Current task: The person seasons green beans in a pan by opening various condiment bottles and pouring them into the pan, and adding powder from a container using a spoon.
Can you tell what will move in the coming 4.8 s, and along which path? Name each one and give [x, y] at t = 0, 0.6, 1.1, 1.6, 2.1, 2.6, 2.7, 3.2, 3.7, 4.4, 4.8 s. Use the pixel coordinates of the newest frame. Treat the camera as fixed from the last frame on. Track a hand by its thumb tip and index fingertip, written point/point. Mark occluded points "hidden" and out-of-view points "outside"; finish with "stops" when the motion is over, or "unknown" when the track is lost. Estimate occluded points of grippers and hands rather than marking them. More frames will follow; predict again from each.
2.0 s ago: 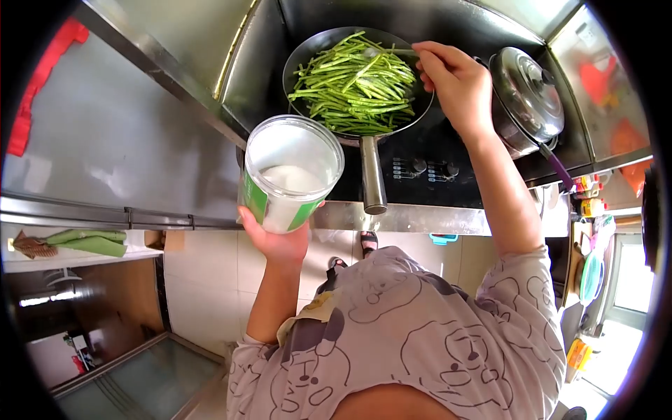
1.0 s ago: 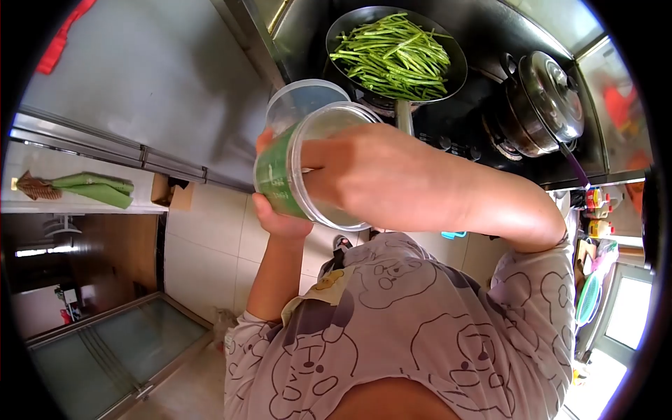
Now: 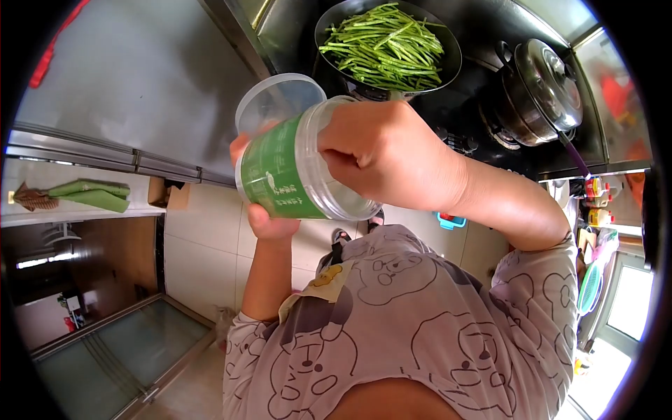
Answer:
clear plastic jar with green label: [296, 166] [308, 152] [311, 133] [313, 128] [302, 171] [294, 185] [292, 187] [297, 183] [300, 167] [304, 165] [306, 144]
translucent round jar lid: [277, 104] [274, 105] [279, 87] [263, 134] [284, 120] [284, 132] [280, 135] [286, 130] [280, 112] [276, 116] [261, 132]
small white plastic spoon: hidden hidden [332, 111] [405, 13] [430, 3] [433, 21] [444, 27] outside outside [356, 62] [340, 103]
left hand: [252, 207]/[248, 130] [280, 201]/[242, 135] [251, 164]/[266, 118] [250, 156]/[276, 123] [240, 195]/[264, 155] [235, 207]/[256, 167] [234, 210]/[254, 170] [236, 206]/[257, 168] [231, 196]/[256, 150] [256, 198]/[250, 141] [247, 172]/[271, 138]
right hand: [339, 160]/[333, 150] [339, 130]/[332, 135] [367, 91]/[361, 99] [443, 13]/[434, 15] [445, 1]/[446, 6] [452, 13]/[451, 18] [461, 17]/[460, 21] outside [434, 4]/[422, 1] [337, 139]/[329, 139] [381, 81]/[372, 83]

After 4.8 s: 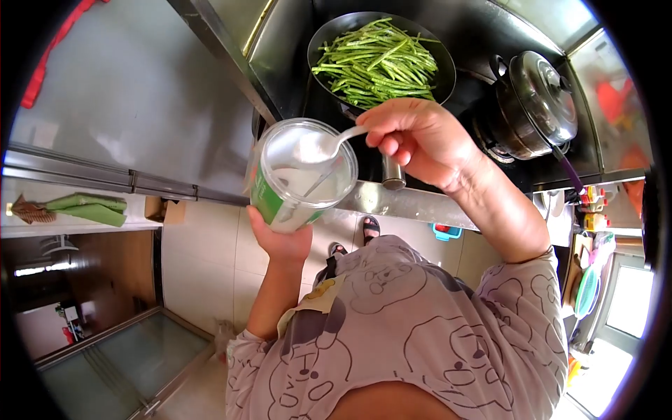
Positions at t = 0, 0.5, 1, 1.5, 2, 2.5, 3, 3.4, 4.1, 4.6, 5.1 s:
clear plastic jar with green label: [300, 174] [286, 200] [273, 215] [280, 212] [308, 208] [378, 259] [488, 310] [546, 316] [582, 288] [598, 244] [587, 191]
translucent round jar lid: [255, 163] [269, 152] [264, 165] [277, 164] [307, 153] [402, 201] [552, 325] [582, 353] [611, 303] [617, 250] [597, 189]
small white plastic spoon: [332, 142] [396, 41] [443, 41] [430, 7] [423, 70] hidden hidden hidden hidden hidden hidden
left hand: [243, 205]/[265, 168] [232, 227]/[255, 190] [223, 240]/[240, 205] [226, 235]/[248, 201] [241, 222]/[271, 191] [317, 256]/[364, 219] [508, 324]/[509, 315] [562, 313]/[564, 313] [601, 272]/[597, 278] [602, 236]/[600, 229] [578, 222]/[569, 211]
right hand: [374, 119]/[364, 120] [416, 30]/[416, 37] [457, 36]/[455, 36] [443, 19]/[443, 14] [451, 79]/[440, 73] [456, 306]/[471, 289] [557, 365]/[559, 296] [561, 380]/[595, 343] [604, 316]/[617, 295] [615, 262]/[624, 242] [598, 205]/[604, 180]

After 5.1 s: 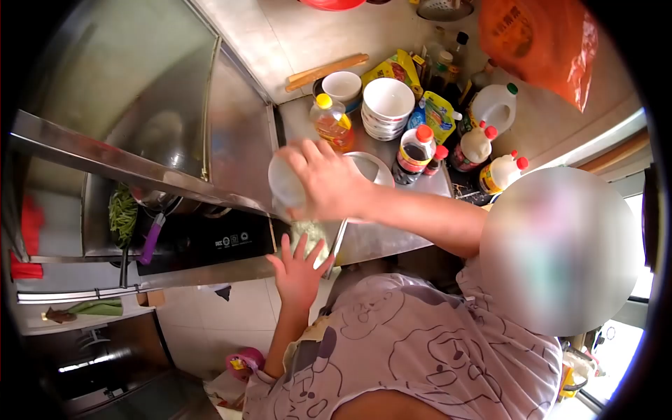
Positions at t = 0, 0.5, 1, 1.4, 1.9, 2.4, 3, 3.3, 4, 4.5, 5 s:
clear plastic jar with green label: [297, 187] [290, 133] [296, 133] [296, 133] [296, 133] [296, 133] [296, 133] [296, 133] [296, 133] hidden hidden
translucent round jar lid: [288, 177] [284, 127] [290, 125] [290, 125] [290, 125] [290, 125] [290, 125] [290, 125] [290, 125] hidden hidden
vinegar bottle with yellow label and black cap: [452, 69] [452, 69] [452, 69] [452, 69] [456, 57] [460, 52] [465, 45] [460, 53] [288, 308] [212, 408] [185, 395]
left hand: [267, 256]/[294, 232] [272, 278]/[280, 268] [292, 260]/[307, 261] [320, 258]/[330, 258] [320, 270]/[329, 269] [325, 284]/[334, 282] [315, 313]/[322, 308] [303, 336]/[309, 330] [269, 369]/[272, 356] [257, 412]/[214, 389] [213, 396]/[187, 385]
right hand: [299, 207]/[286, 152] [287, 148]/[285, 114] [376, 72]/[365, 67] [469, 63]/[464, 58] [449, 42]/[460, 48] [452, 46]/[458, 48] [454, 25]/[473, 23] [446, 28]/[464, 24] [326, 229]/[323, 168] outside/[177, 418] [156, 410]/[149, 395]

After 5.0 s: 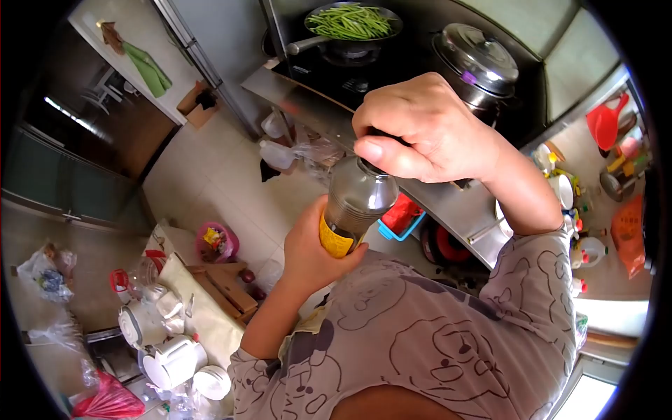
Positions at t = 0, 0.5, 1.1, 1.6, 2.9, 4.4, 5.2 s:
vinegar bottle with yellow label and black cap: [355, 205] [281, 88] [264, 65] [246, 56] [251, 31] outside [328, 2]
left hand: [362, 245]/[335, 196] [291, 141]/[273, 111] [264, 113]/[268, 89] [245, 101]/[262, 78] [222, 64]/[258, 50] outside [239, 138]/[241, 140]
right hand: [355, 164]/[379, 131] [276, 56]/[300, 40] [296, 50]/[287, 39] [279, 32]/[274, 36] [228, 63]/[264, 33] [220, 13]/outside [340, 31]/[359, 10]

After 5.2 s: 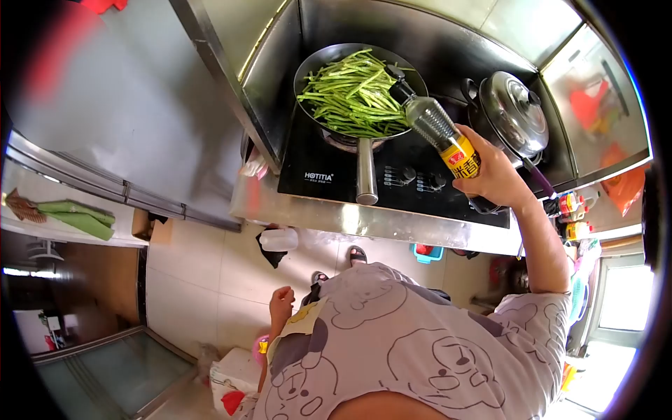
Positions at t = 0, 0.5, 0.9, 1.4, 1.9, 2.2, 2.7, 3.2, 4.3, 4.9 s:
vinegar bottle with yellow label and black cap: [447, 142] [410, 117] [424, 84] [459, 126] [449, 107] [445, 91] [413, 59] [422, 84] [419, 116] [433, 70]
left hand: [290, 290]/[288, 287] [290, 307]/[289, 306] [294, 308]/[291, 307] [291, 303]/[289, 302] [289, 308]/[287, 308] [288, 309]/[288, 309] [290, 313]/[293, 315] [291, 311]/[290, 310] [293, 315]/[293, 320] [291, 314]/[292, 320]
right hand: [459, 182]/[458, 127] [427, 151]/[418, 101] [435, 114]/[432, 72] [473, 160]/[466, 110] [462, 139]/[455, 93] [458, 120]/[449, 77] [427, 85]/[420, 49] [441, 116]/[427, 70] [441, 149]/[424, 97] [442, 99]/[437, 58]

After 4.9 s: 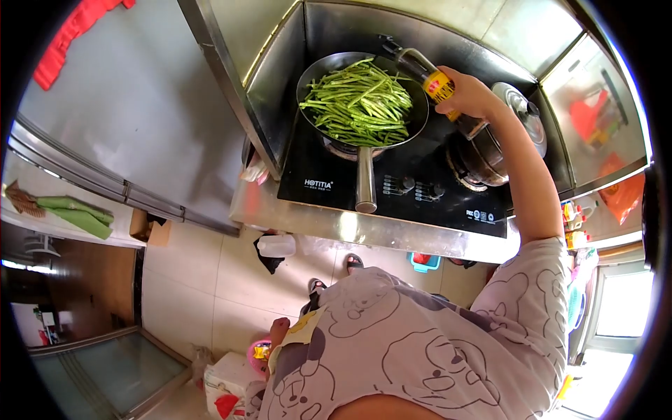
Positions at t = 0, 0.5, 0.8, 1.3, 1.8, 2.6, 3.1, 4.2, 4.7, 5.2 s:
vinegar bottle with yellow label and black cap: [434, 81] [459, 114] [453, 111] [446, 215] [517, 290] [571, 332] [593, 280] [584, 189] [573, 186] [589, 186]
left hand: [287, 320]/[288, 326] [281, 312]/[283, 311] [283, 312]/[284, 311] [366, 277]/[363, 243] [505, 332]/[513, 286] [545, 343]/[557, 324] [572, 288]/[586, 266] [545, 250]/[542, 238] [546, 254]/[543, 244] [548, 254]/[545, 244]
right hand: [442, 109]/[438, 69] [471, 147]/[465, 99] [453, 147]/[461, 99] [431, 248]/[458, 186] [494, 340]/[526, 278] [581, 342]/[591, 331] [601, 287]/[609, 273] [586, 180]/[590, 177] [576, 178]/[578, 181] [583, 185]/[584, 189]

